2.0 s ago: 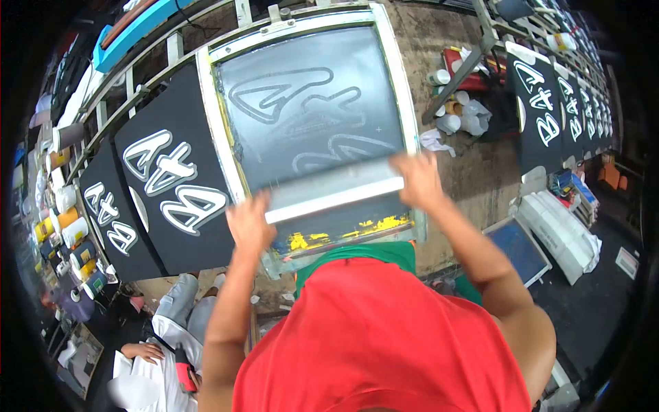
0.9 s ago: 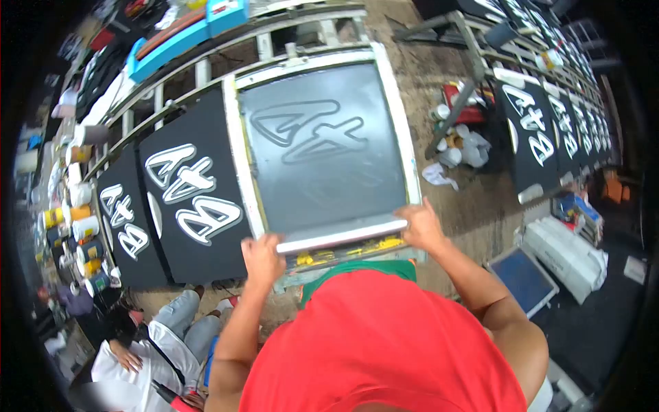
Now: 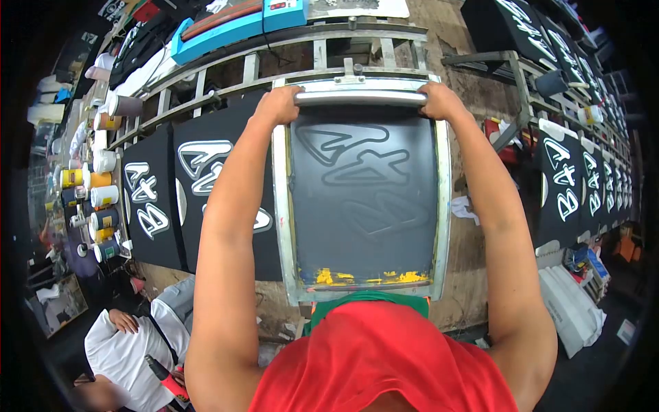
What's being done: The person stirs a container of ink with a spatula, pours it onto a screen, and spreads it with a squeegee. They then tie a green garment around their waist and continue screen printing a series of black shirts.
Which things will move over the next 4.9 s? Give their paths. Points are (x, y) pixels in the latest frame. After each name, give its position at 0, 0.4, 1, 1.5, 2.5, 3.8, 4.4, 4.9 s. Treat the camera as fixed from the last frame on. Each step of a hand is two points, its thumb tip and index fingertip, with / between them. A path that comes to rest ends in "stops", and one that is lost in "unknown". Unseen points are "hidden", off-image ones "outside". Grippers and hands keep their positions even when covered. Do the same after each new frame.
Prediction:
aluminum squeegee: (360, 96) (361, 111) (371, 296) (337, 217) (561, 222) (569, 200) (570, 200) (570, 208)
metal-framed printing screen: (362, 190) (362, 190) (362, 190) (371, 201) (553, 218) (555, 193) stops
left hand: (293, 105)/(301, 89) (290, 121)/(298, 111) (309, 298)/(315, 286) (308, 259)/(296, 250) (543, 245)/(532, 239) (561, 222)/(548, 218) (561, 222)/(549, 217) (560, 234)/(551, 231)
right hand: (426, 103)/(420, 91) (429, 118)/(422, 112) (429, 291)/(432, 279) (453, 251)/(444, 259) (571, 265)/(560, 270) (580, 228)/(577, 227) (582, 227)/(580, 226) (563, 285)/(565, 287)

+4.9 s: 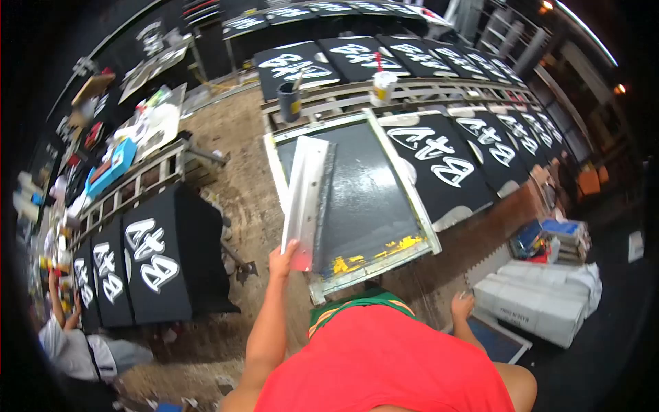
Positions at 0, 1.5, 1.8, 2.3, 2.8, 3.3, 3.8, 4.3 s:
aluminum squeegee: (307, 203) (295, 207) (277, 220) (208, 256) (150, 243) (117, 204) (146, 154) (155, 129)
left hand: (297, 238)/(298, 242) (292, 247)/(292, 247) (282, 264)/(284, 263) (213, 295)/(224, 293) (155, 274)/(167, 271) (123, 223)/(132, 221) (143, 169)/(150, 174) (153, 143)/(160, 147)
right hand: (457, 291)/(468, 291) (434, 316)/(433, 321) (443, 290)/(443, 294) (382, 318)/(389, 320) (271, 284)/(270, 285) (223, 184)/(226, 183) (244, 173)/(247, 173) (252, 176)/(254, 177)

